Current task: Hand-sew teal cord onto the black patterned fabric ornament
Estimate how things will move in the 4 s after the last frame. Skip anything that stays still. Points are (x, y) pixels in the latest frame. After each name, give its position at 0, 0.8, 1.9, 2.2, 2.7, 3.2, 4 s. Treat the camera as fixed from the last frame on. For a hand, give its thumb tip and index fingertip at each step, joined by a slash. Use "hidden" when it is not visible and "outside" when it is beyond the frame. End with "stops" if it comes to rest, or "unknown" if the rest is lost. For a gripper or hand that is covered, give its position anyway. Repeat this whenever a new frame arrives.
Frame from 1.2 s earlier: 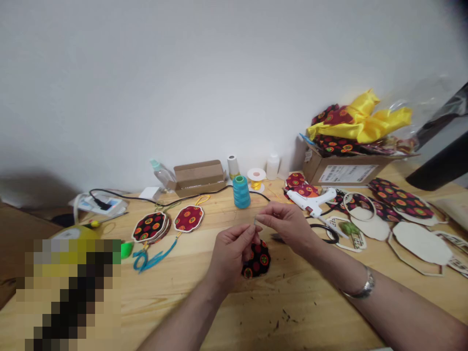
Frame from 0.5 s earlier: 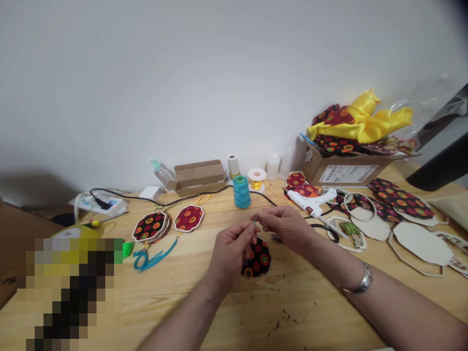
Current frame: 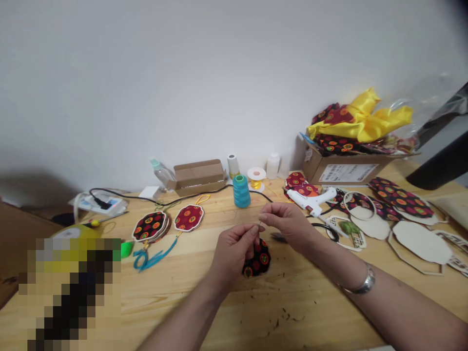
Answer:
thin teal cord: (259, 222) (259, 217) (253, 250) (254, 260) (257, 255) (256, 227) (260, 235)
left hand: (257, 226)/(264, 231) (249, 224)/(252, 216) (252, 223)/(256, 225) (251, 221)/(255, 225) (253, 224)/(258, 228) (256, 226)/(259, 236) (259, 232)/(263, 238)
right hand: (258, 216)/(262, 222) (272, 201)/(273, 213) (259, 298)/(269, 306) (267, 322)/(276, 329) (272, 336)/(279, 337) (257, 230)/(242, 207) (237, 140)/(238, 144)

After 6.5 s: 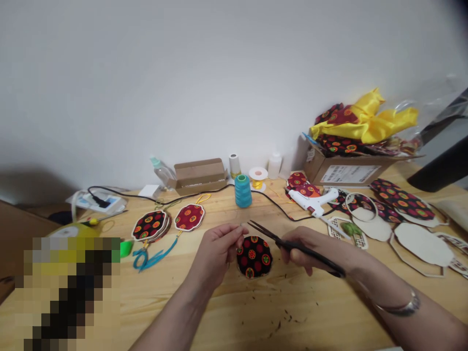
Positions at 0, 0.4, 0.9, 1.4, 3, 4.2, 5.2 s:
black-handled scissors: (291, 247) (290, 249) (289, 250) (288, 248) (306, 235) stops
left hand: (246, 227)/(249, 232) (251, 232)/(256, 239) (254, 236)/(259, 241) (254, 236)/(259, 240) (242, 222)/(245, 227) stops
right hand: (287, 256)/(290, 264) (285, 260)/(296, 268) (283, 261)/(299, 266) (280, 260)/(295, 267) outside unknown

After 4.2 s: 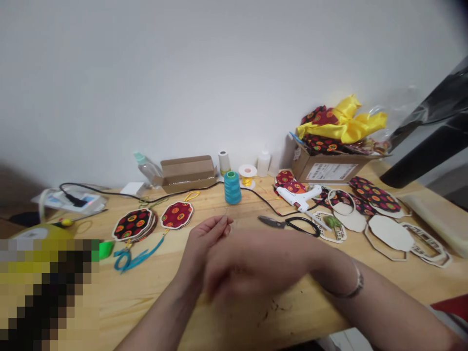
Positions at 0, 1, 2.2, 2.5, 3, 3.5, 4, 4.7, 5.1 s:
thin teal cord: (230, 219) (230, 221) (232, 223) (234, 225) (236, 225) (240, 225) (239, 229) (239, 227) (237, 224)
left hand: (231, 218)/(233, 224) (228, 218)/(232, 222) (233, 222)/(239, 228) (235, 223)/(241, 229) (236, 222)/(240, 231) (240, 226)/(246, 235) (240, 227)/(243, 237) (242, 228)/(247, 237) (236, 225)/(247, 230)

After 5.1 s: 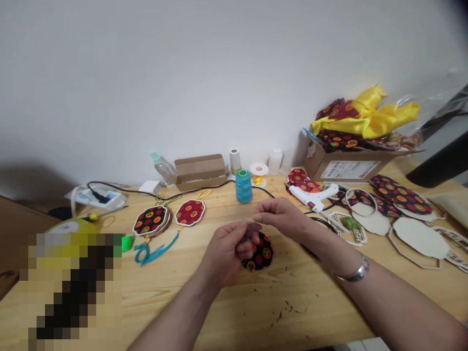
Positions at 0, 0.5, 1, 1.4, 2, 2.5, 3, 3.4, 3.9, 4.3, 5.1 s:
thin teal cord: (251, 222) (253, 222) (251, 222) (254, 221) (260, 213) (261, 210) (255, 225) (245, 224) (242, 220) (243, 225) (244, 219)
left hand: (250, 223)/(261, 229) (253, 224)/(257, 233) (253, 225)/(257, 234) (253, 225)/(261, 230) (251, 222)/(258, 229) (251, 223)/(255, 225) (249, 225)/(256, 225) (247, 219)/(253, 232) (246, 220)/(248, 223) stops
right hand: (253, 218)/(259, 225) (252, 211)/(256, 220) (251, 222)/(252, 224) (256, 211)/(260, 216) (269, 195)/(275, 203) (282, 181)/(286, 191) (277, 183)/(281, 191) (251, 224)/(253, 231) (243, 250)/(245, 252) (240, 274)/(244, 276) (235, 305)/(240, 307)

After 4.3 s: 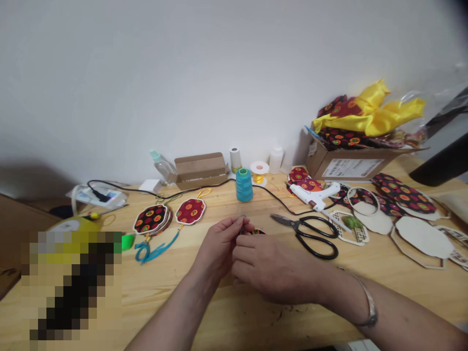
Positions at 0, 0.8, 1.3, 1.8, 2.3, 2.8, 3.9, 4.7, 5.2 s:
thin teal cord: (243, 224) (244, 218) (241, 220) (239, 277) (240, 277) (240, 278) (239, 279) (240, 288) (240, 289)
left hand: (248, 219)/(248, 223) (250, 222)/(250, 224) (251, 222)/(252, 226) (253, 223)/(253, 231) (257, 225)/(258, 235) (256, 226)/(258, 236) (257, 229)/(260, 237) (264, 241)/(267, 249) (262, 231)/(263, 238)
right hand: (240, 273)/(244, 275) (235, 304)/(240, 306) (235, 317)/(241, 317) (259, 214)/(253, 217) (255, 220)/(242, 201) (265, 193)/(264, 196) (281, 178)/(283, 182) (281, 182)/(279, 175) (290, 182)/(285, 175)

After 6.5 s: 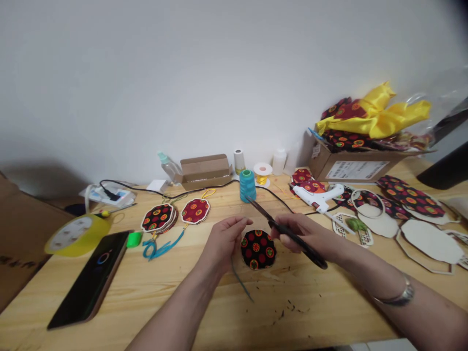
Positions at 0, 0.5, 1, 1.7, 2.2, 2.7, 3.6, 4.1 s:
black-handled scissors: (284, 232) (287, 238) (283, 238) (282, 238) (283, 237) (293, 319) (310, 237) (310, 237)
thin teal cord: (237, 275) (235, 271) (239, 277) (238, 276) (237, 274) (236, 264) (239, 270) (239, 275)
left hand: (249, 219)/(252, 224) (244, 215)/(248, 221) (254, 222)/(258, 227) (253, 221)/(257, 226) (247, 216)/(252, 221) (237, 211)/(239, 213) (227, 206)/(253, 213) (231, 208)/(259, 214)
right hand: (275, 238)/(275, 240) (277, 242)/(293, 257) (273, 246)/(290, 256) (273, 245)/(291, 254) (273, 244)/(291, 251) (307, 333)/(313, 313) (280, 225)/(287, 237) (247, 236)/(243, 232)

